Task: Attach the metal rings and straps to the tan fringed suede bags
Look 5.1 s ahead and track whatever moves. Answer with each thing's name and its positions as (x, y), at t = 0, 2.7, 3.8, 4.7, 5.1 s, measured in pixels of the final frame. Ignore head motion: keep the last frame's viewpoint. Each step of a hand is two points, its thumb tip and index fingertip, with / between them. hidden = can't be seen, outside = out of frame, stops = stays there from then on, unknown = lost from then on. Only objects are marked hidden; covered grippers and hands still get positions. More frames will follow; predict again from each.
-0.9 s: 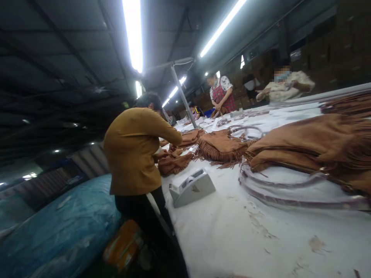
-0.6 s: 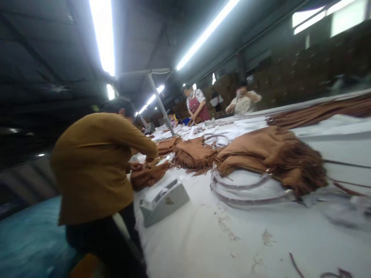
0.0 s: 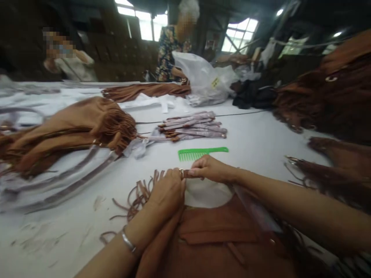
tan fringed suede bag: (206, 236) (98, 254) (103, 237) (100, 249) (114, 244)
plastic-wrapped brown strap: (255, 210) (216, 201) (192, 180) (197, 192) (209, 196)
left hand: (182, 178)/(180, 175) (174, 243)/(166, 239) (189, 212)/(176, 202) (196, 218)/(185, 206) (194, 217)/(197, 195)
right hand: (189, 172)/(196, 178) (223, 191)/(221, 190) (201, 195)/(201, 199) (194, 214)/(193, 208) (206, 213)/(209, 212)

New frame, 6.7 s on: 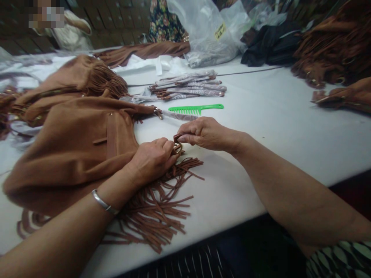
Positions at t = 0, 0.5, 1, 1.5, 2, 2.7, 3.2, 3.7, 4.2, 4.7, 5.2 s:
tan fringed suede bag: (81, 154) (78, 153) (79, 154) (79, 154) (80, 153) (80, 150) (77, 152) (78, 153) (76, 153) (67, 149) hidden
plastic-wrapped brown strap: (184, 118) (173, 114) (180, 117) (178, 119) (183, 125) (176, 122) (176, 113) (175, 108) (203, 124) (208, 116) hidden
left hand: (178, 154)/(170, 150) (178, 156)/(171, 150) (177, 156)/(170, 151) (176, 153)/(171, 148) (177, 151)/(169, 147) (177, 154)/(172, 145) (174, 148)/(166, 145) (171, 155)/(166, 139) (166, 180)/(158, 146) (131, 142)/(132, 141) unknown
right hand: (179, 141)/(179, 142) (179, 147)/(189, 143) (184, 151)/(193, 151) (175, 143)/(189, 145) (179, 143)/(189, 150) (180, 154)/(197, 155) (174, 143)/(184, 145) (178, 142)/(187, 137) (200, 122)/(210, 112) (212, 117)/(209, 113) (207, 120)/(204, 123)

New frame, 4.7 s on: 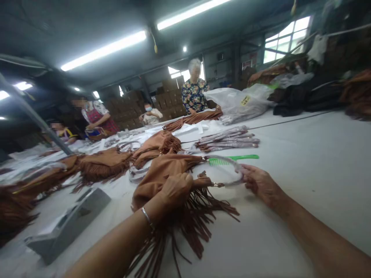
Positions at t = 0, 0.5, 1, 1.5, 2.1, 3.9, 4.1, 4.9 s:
tan fringed suede bag: (334, 163) (334, 163) (334, 163) (334, 163) (334, 163) (264, 189) (216, 218) (209, 201)
plastic-wrapped brown strap: hidden hidden hidden (227, 143) (221, 145) (197, 204) (230, 179) (215, 156)
right hand: (241, 170)/(239, 166) (238, 172)/(237, 174) (246, 176)/(244, 173) (238, 147)/(235, 146) (239, 148)/(241, 149) (206, 204)/(219, 203) (205, 156)/(212, 173) (215, 162)/(222, 155)

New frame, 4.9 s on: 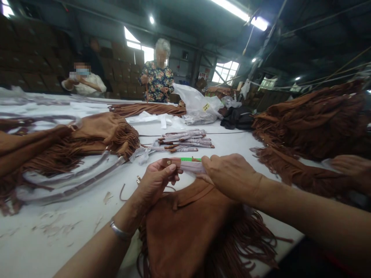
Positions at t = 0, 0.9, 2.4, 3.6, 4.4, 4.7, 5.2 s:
tan fringed suede bag: (194, 228) (194, 223) (175, 243) (177, 239) (178, 251) (181, 244) (179, 249)
plastic-wrapped brown strap: (200, 166) (238, 196) (214, 210) (208, 205) (212, 208) (212, 205) (209, 207)
left hand: (178, 165)/(179, 161) (143, 182)/(137, 196) (170, 177)/(164, 167) (165, 178)/(169, 185) (171, 185)/(173, 188) (174, 183)/(174, 189) (170, 185)/(173, 185)
right hand: (200, 174)/(208, 165) (187, 172)/(190, 174) (177, 173)/(176, 171) (169, 178)/(173, 175) (172, 181)/(174, 179) (172, 178)/(179, 178) (168, 175)/(170, 180)

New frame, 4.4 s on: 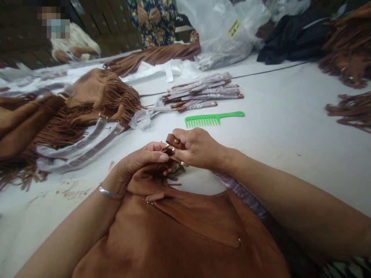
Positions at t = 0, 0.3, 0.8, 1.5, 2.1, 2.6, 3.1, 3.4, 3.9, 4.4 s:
tan fringed suede bag: (183, 236) (186, 231) (181, 239) (181, 241) (179, 241) (180, 241) (177, 239) (183, 238) (194, 237) (195, 243)
plastic-wrapped brown strap: (235, 188) (236, 184) (229, 189) (235, 187) (233, 188) (239, 187) (232, 186) (234, 184) (243, 184) (244, 183)
left hand: (169, 157)/(176, 160) (172, 154)/(177, 162) (166, 158)/(174, 156) (166, 171)/(176, 159) (165, 168)/(177, 161) (172, 173)/(178, 169) (168, 167)/(178, 162) (166, 134)/(177, 155) (171, 143)/(183, 150) (180, 148)/(185, 158)
right hand: (174, 150)/(177, 148) (172, 147)/(183, 146) (163, 144)/(171, 149) (161, 144)/(176, 151) (168, 144)/(175, 146) (177, 150)/(181, 150) (169, 143)/(173, 144) (171, 143)/(176, 143) (173, 145)/(180, 144) (186, 131)/(185, 140)

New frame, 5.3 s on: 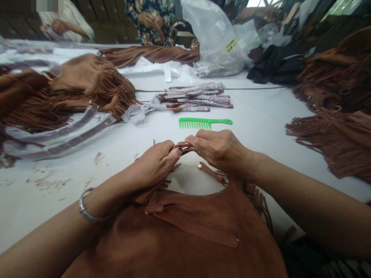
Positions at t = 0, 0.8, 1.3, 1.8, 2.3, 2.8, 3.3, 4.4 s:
tan fringed suede bag: (183, 236) (185, 235) (185, 238) (186, 237) (186, 238) (190, 242) stops
plastic-wrapped brown strap: (223, 164) (222, 160) (224, 161) (227, 165) (229, 168) (250, 180) (249, 187) (200, 163)
left hand: (181, 148)/(177, 159) (184, 151)/(176, 162) (184, 152)/(175, 162) (185, 155)/(175, 163) (186, 157)/(177, 164) (191, 165)/(184, 169) (189, 164)/(183, 168) (192, 165)/(184, 169)
right hand: (193, 148)/(189, 146) (193, 147)/(199, 159) (195, 148)/(203, 158) (192, 156)/(205, 163) (196, 155)/(206, 160) (198, 145)/(203, 150) (200, 164)/(213, 171) (195, 159)/(199, 157)

